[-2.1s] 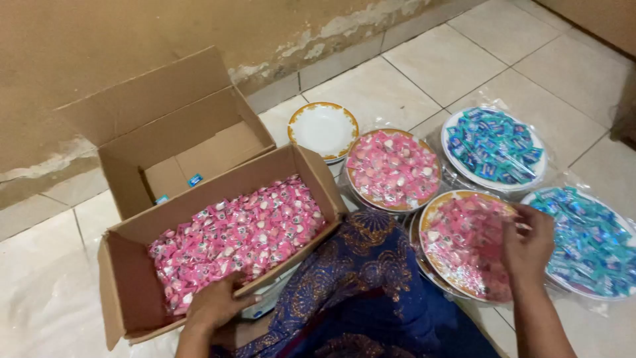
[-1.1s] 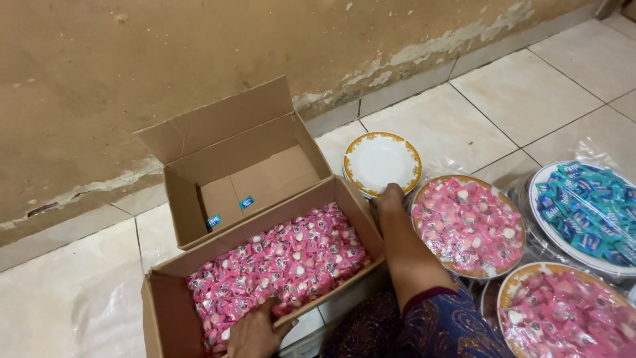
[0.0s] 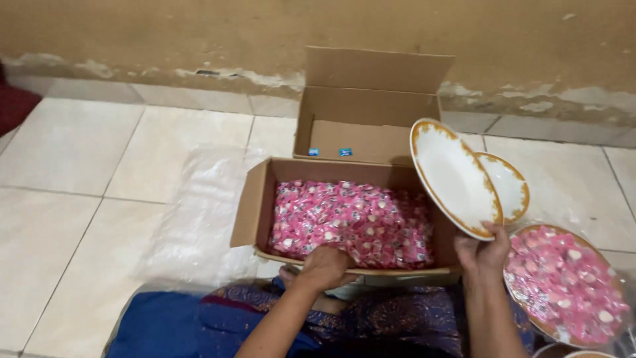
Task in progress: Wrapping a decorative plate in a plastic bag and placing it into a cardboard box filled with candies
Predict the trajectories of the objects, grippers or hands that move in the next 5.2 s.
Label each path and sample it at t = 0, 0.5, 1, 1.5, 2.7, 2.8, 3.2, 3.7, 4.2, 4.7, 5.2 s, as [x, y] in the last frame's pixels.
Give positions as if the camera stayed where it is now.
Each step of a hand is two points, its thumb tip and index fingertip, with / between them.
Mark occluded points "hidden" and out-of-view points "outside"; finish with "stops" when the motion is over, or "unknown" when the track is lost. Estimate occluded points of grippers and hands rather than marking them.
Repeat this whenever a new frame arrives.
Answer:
white plate with gold patterned rim: [456, 179] [415, 234] [392, 229] [387, 232] [411, 295] [399, 296] [390, 293] [386, 272] [374, 285] [354, 269] [354, 268]
clear plastic bag: [204, 214] [204, 214] [207, 243] [203, 246] [312, 201] [318, 207] [330, 230] [361, 220] [372, 236] [364, 323] [365, 320]
cardboard box of pink candies: [350, 219] [351, 247] stops
left hand: [354, 275]/[350, 269] [229, 226]/[226, 216] [178, 301]/[179, 297] [160, 282]/[159, 284] [334, 239]/[335, 235] [345, 246]/[344, 243] [377, 285]/[378, 278] [361, 300]/[362, 285] [338, 302]/[345, 297] [322, 339]/[341, 334] outside/[313, 348]
right hand: [488, 222]/[489, 199] [439, 265]/[460, 246] [418, 257]/[436, 236] [416, 260]/[431, 240] [462, 334]/[468, 292] [449, 330]/[454, 292] [432, 330]/[442, 293] [413, 316]/[435, 284] [432, 288]/[422, 279] [426, 340]/[425, 318] [433, 352]/[436, 317]

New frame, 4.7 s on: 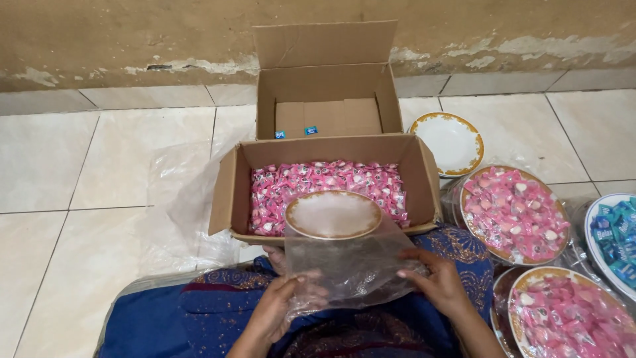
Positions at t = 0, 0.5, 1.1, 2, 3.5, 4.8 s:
clear plastic bag: [343, 264] [344, 260] [342, 248] [337, 240] [339, 230] [339, 228]
left hand: [303, 277]/[321, 273] [304, 294]/[295, 284] [297, 244]/[299, 245] [283, 236]/[284, 228] [283, 243]/[281, 233] [295, 238]/[290, 235]
right hand: [399, 274]/[399, 256] [406, 285]/[409, 254] [405, 247]/[396, 248] [390, 257]/[389, 258] [395, 246]/[396, 243] [387, 232]/[393, 226]

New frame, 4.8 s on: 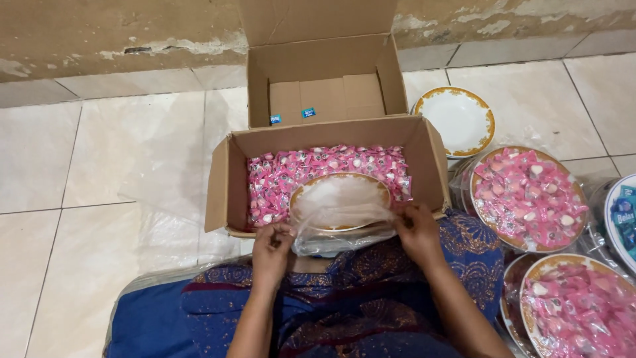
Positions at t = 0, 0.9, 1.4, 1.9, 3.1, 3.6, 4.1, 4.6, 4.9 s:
white plate with gold patterned rim: [340, 202] [342, 203] [334, 194] [338, 200] [333, 195] [330, 195] [328, 193] [332, 195] [335, 183]
clear plastic bag: [341, 219] [342, 205] [333, 198] [338, 208] [331, 200] [329, 199] [328, 196] [332, 202] [335, 195]
left hand: [295, 232]/[289, 229] [289, 211]/[283, 202] [282, 205]/[281, 198] [292, 211]/[288, 204] [280, 192]/[283, 191] [274, 191]/[279, 190] [275, 176]/[272, 182] [291, 199]/[294, 195] [290, 193]/[289, 184]
right hand: [391, 220]/[397, 214] [394, 192]/[393, 179] [372, 193]/[388, 173] [393, 211]/[390, 202] [379, 192]/[384, 179] [375, 198]/[375, 188] [380, 182]/[378, 173] [374, 181]/[374, 181] [383, 175]/[384, 177]

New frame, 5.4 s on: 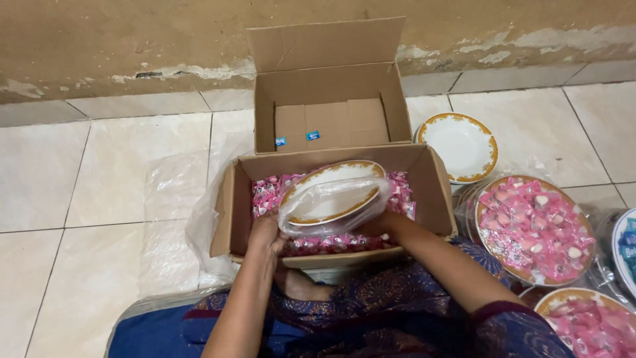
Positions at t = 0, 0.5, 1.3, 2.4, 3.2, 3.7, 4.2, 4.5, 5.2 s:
white plate with gold patterned rim: [333, 193] [336, 191] [338, 212] stops
clear plastic bag: [334, 204] [337, 203] [340, 220] stops
small bunch of pink wrapped candies: hidden hidden hidden hidden hidden hidden [289, 210] [332, 217] [331, 221]
small bunch of pink wrapped candies: hidden hidden hidden hidden hidden [409, 194] [409, 197] [404, 197] [348, 220]
left hand: [286, 216]/[288, 208] [285, 211]/[286, 206] [302, 220]/[297, 205] [298, 234]/[291, 204] [271, 223]/[267, 211] [268, 207]/[268, 206] [291, 204]/[291, 207] [327, 225]/[325, 212] [294, 241]/[289, 233]
right hand: [379, 189]/[373, 186] [369, 217]/[366, 215] [387, 220]/[382, 219] [386, 222]/[381, 202] [401, 205]/[394, 200] [408, 191]/[406, 187] [413, 191]/[409, 183] [397, 201]/[397, 191] [387, 211]/[382, 202]

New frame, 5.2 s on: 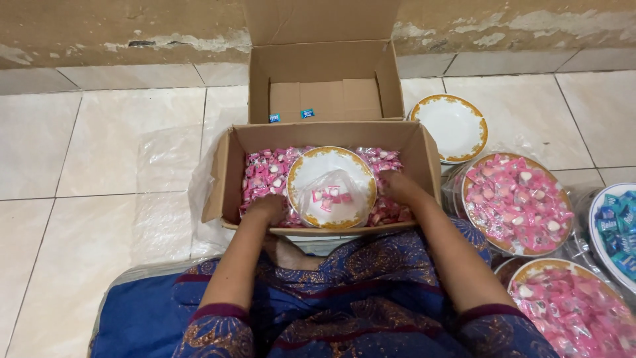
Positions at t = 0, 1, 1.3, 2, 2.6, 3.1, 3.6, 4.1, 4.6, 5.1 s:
left hand: [287, 215]/[283, 208] [271, 220]/[270, 217] [269, 205]/[269, 201] [321, 204]/[320, 190] [298, 202]/[297, 196] [293, 227]/[281, 229] [295, 229]/[290, 223] [291, 226]/[287, 221] [285, 216]/[284, 202] [284, 207]/[286, 194]
right hand: [379, 188]/[375, 179] [387, 218]/[388, 214] [386, 191]/[385, 182] [382, 175]/[381, 174] [377, 189]/[375, 179] [385, 229]/[380, 217] [383, 228]/[383, 222] [384, 224]/[383, 220] [383, 187]/[386, 181] [358, 196]/[353, 184]

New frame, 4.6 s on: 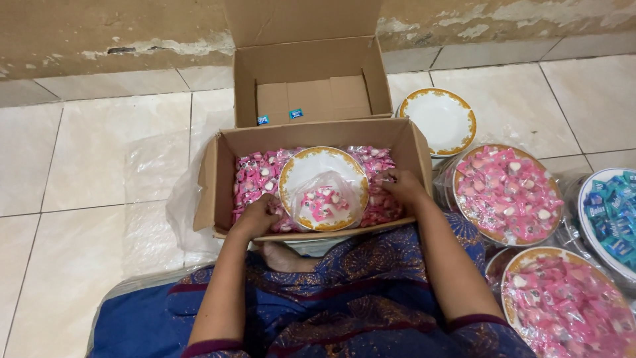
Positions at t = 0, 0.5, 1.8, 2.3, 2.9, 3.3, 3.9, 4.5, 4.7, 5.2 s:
left hand: [279, 219]/[277, 206] [277, 210]/[279, 197] [262, 189]/[263, 190] [255, 183]/[257, 186] [316, 187]/[315, 190] [317, 182]/[323, 174] [283, 219]/[282, 199] [262, 183]/[266, 177] [260, 174]/[261, 168] [320, 183]/[327, 172]
right hand: [376, 185]/[379, 179] [351, 195]/[345, 184] [381, 191]/[377, 183] [384, 171]/[385, 164] [372, 167]/[372, 156] [340, 186]/[336, 177] [374, 200]/[376, 192] [380, 171]/[381, 164] [387, 164]/[387, 162] [371, 160]/[367, 158]

